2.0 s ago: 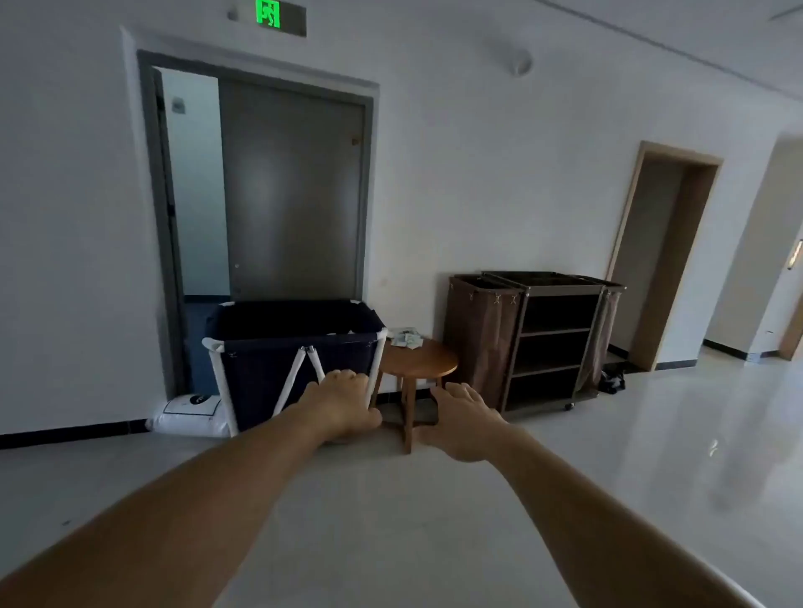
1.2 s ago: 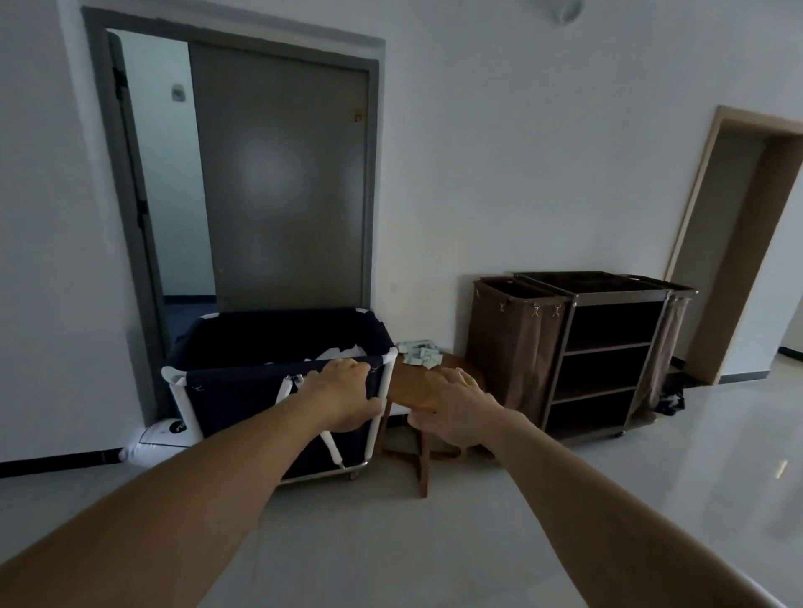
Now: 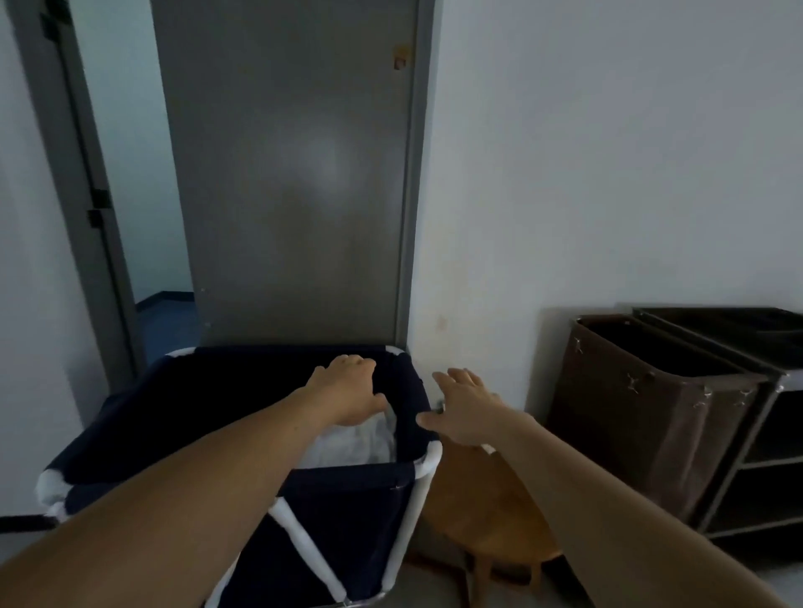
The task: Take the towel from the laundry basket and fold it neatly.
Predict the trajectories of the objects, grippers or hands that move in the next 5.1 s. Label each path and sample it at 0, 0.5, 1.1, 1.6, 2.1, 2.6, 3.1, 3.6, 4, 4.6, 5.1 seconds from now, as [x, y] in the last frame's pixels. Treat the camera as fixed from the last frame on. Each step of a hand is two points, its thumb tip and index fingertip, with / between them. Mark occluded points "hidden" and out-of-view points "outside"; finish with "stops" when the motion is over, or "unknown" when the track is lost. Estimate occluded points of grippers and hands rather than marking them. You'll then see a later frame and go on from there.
white towel: [354, 445] [354, 445] [354, 445] [354, 445] [354, 445] [333, 431] [348, 359] [369, 337] [396, 293] [467, 288] [557, 318]
left hand: [386, 397]/[372, 365] [364, 350]/[354, 333] [363, 342]/[354, 333] [335, 389]/[325, 384] [311, 444]/[302, 434] [322, 446]/[310, 421] [344, 380]/[337, 371] [365, 334]/[362, 325] [388, 274]/[384, 267] [461, 242]/[457, 239] [542, 270]/[540, 274]
right hand: [417, 413]/[433, 369] [385, 358]/[396, 332] [371, 344]/[380, 328] [346, 393]/[353, 382] [319, 470]/[328, 442] [340, 443]/[338, 438] [351, 353]/[352, 344] [368, 362]/[370, 352] [394, 299]/[395, 291] [472, 268]/[475, 260] [540, 299]/[546, 287]

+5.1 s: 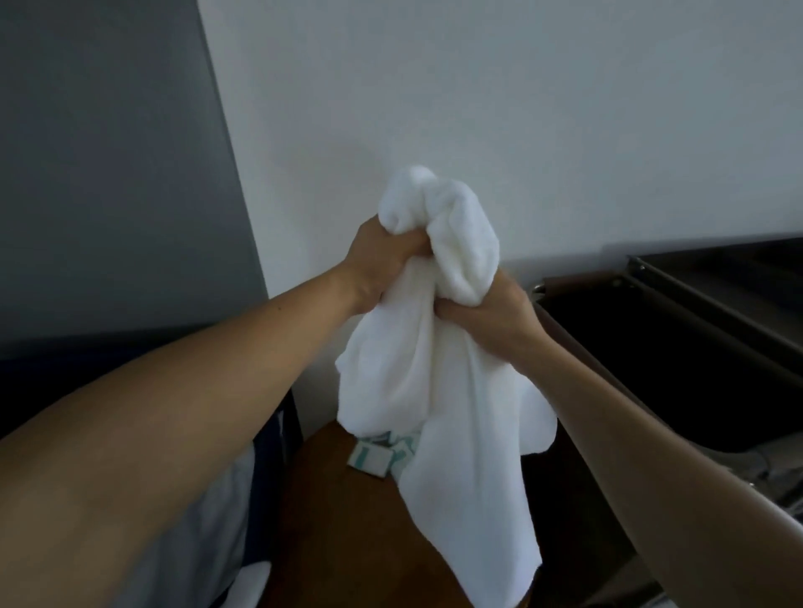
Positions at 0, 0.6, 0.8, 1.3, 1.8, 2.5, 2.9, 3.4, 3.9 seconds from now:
white towel: [445, 382] [458, 430] [447, 461] [431, 487] [433, 470] [436, 466] [434, 465] [431, 460] [428, 455]
left hand: [435, 231]/[436, 237] [459, 342]/[468, 327] [425, 382]/[430, 355] [422, 426]/[429, 380] [444, 397]/[473, 363] [432, 387]/[438, 374] [425, 371]/[424, 375] [429, 375]/[423, 378] [418, 334]/[412, 328]
right hand: [429, 303]/[454, 262] [476, 396]/[465, 373] [473, 398]/[484, 381] [455, 399]/[465, 380] [465, 427]/[445, 390] [492, 399]/[473, 363] [494, 382]/[492, 356] [487, 342]/[486, 317] [486, 355]/[497, 335]

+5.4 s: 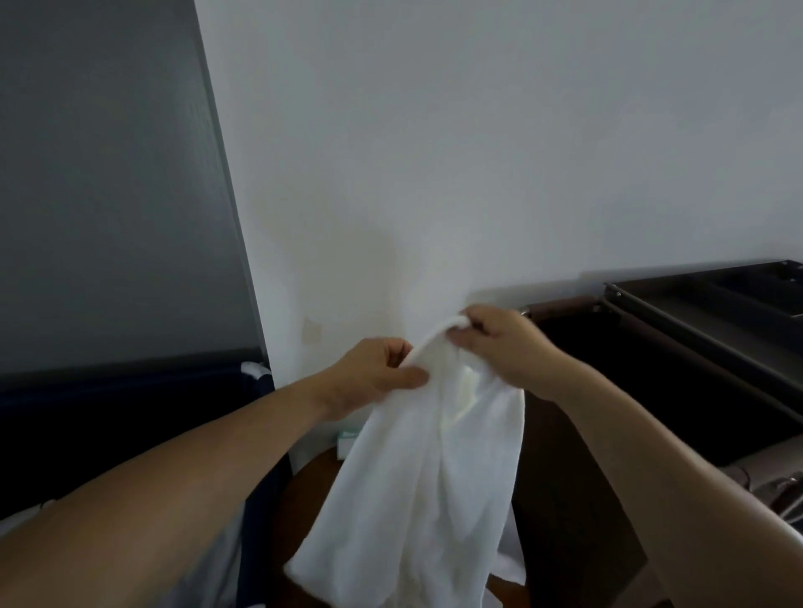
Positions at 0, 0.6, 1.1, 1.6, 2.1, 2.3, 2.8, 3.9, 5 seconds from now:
white towel: [427, 474] [429, 480] [451, 469] [474, 434] [443, 475] [460, 452] [440, 467] [447, 457] [426, 503]
left hand: [426, 375]/[417, 372] [441, 342]/[438, 340] [426, 344]/[407, 359] [402, 381]/[400, 387] [437, 342]/[428, 358] [388, 377]/[374, 393] [412, 347]/[402, 363] [392, 319]/[395, 328] [443, 392]/[462, 382]
right hand: [446, 331]/[459, 344] [442, 353]/[452, 355] [470, 333]/[463, 287] [490, 255]/[500, 269] [458, 354]/[469, 361] [495, 290]/[511, 306] [457, 344]/[480, 355] [490, 321]/[491, 317] [431, 364]/[442, 353]

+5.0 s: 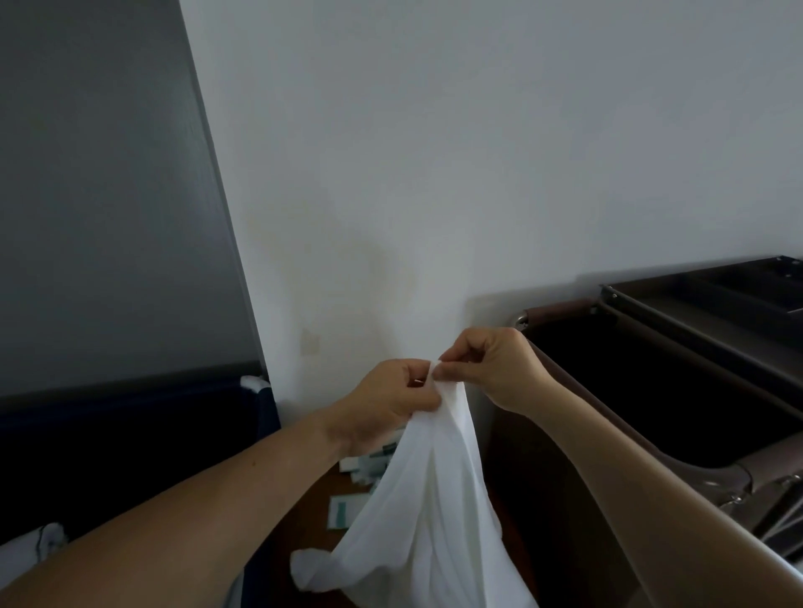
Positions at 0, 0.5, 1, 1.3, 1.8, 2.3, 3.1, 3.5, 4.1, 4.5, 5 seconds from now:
white towel: [427, 514] [408, 464] [401, 440] [399, 436] [403, 444] [402, 438] [398, 442] [402, 443] [423, 457] [406, 444] [391, 455]
left hand: [440, 402]/[459, 390] [401, 290]/[416, 290] [397, 230]/[414, 235] [364, 208]/[378, 215] [371, 221]/[384, 228] [391, 218]/[412, 215] [321, 231]/[335, 235] [303, 278]/[299, 297] [413, 306]/[411, 326] [338, 297]/[324, 316] [316, 296]/[312, 313]
right hand: [428, 374]/[438, 362] [448, 366]/[455, 358] [428, 354]/[441, 338] [442, 394]/[445, 413] [437, 424]/[445, 429] [429, 416]/[425, 419] [464, 415]/[473, 395] [483, 339]/[491, 357] [455, 365]/[460, 377] [526, 393]/[515, 398] [519, 435]/[511, 436]

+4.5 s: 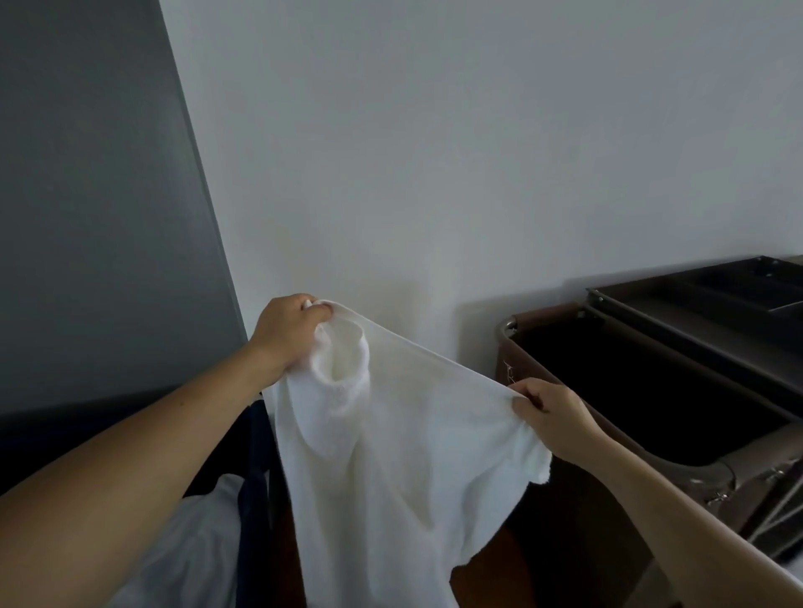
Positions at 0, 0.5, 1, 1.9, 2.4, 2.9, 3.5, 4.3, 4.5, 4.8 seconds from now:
white towel: [395, 451] [382, 463] [380, 458] [366, 470] [390, 472] [417, 496] [434, 519] [404, 452] [402, 425] [394, 414]
left hand: [326, 308]/[312, 327] [304, 307]/[300, 324] [294, 316]/[286, 338] [268, 329]/[263, 347] [281, 336]/[268, 357] [328, 347]/[322, 350] [447, 364]/[445, 376] [391, 284]/[400, 285] [375, 223]/[385, 229] [304, 229]/[313, 234]
right hand: [513, 398]/[502, 402] [509, 440]/[500, 441] [547, 410]/[552, 402] [523, 405]/[519, 409] [552, 389]/[551, 402] [514, 354]/[509, 371] [456, 373]/[450, 384] [480, 397]/[470, 382] [479, 424]/[468, 403] [516, 375]/[528, 389]

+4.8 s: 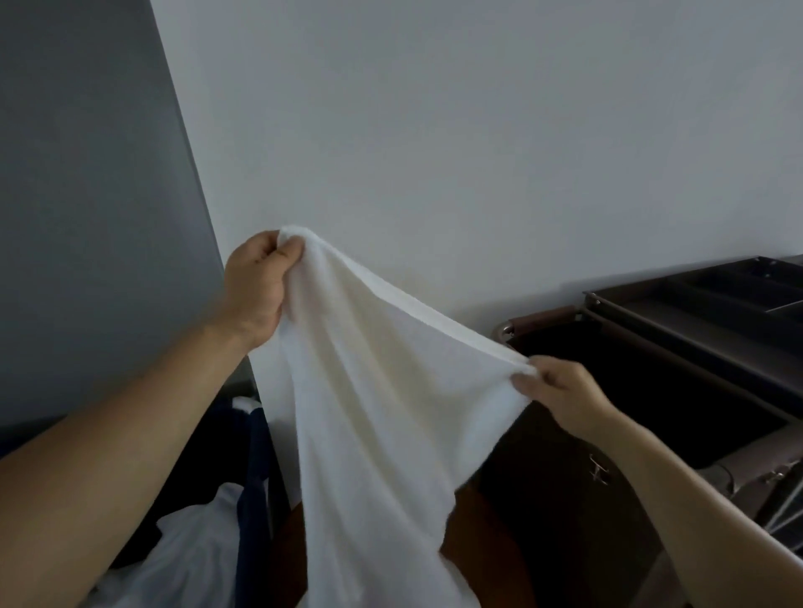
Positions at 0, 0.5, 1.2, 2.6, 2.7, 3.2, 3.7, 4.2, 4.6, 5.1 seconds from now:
white towel: [389, 420] [407, 391] [405, 412] [427, 436] [446, 554] outside [405, 552] [409, 464] [431, 408] [451, 540]
left hand: [297, 238]/[306, 242] [212, 261]/[226, 270] [226, 240]/[233, 275] [175, 318]/[180, 335] [225, 417]/[226, 423] [98, 357]/[96, 366] [131, 319]/[134, 326] [200, 291]/[195, 300] [178, 190]/[176, 212] [231, 323]/[221, 344]
right hand: [511, 379]/[523, 393] [493, 239]/[508, 196] [528, 236]/[530, 252] [560, 238]/[561, 243] [523, 328]/[528, 340] [572, 299]/[574, 318] [579, 286]/[583, 302] [554, 248]/[556, 258] [589, 148]/[589, 166] [589, 295]/[583, 305]

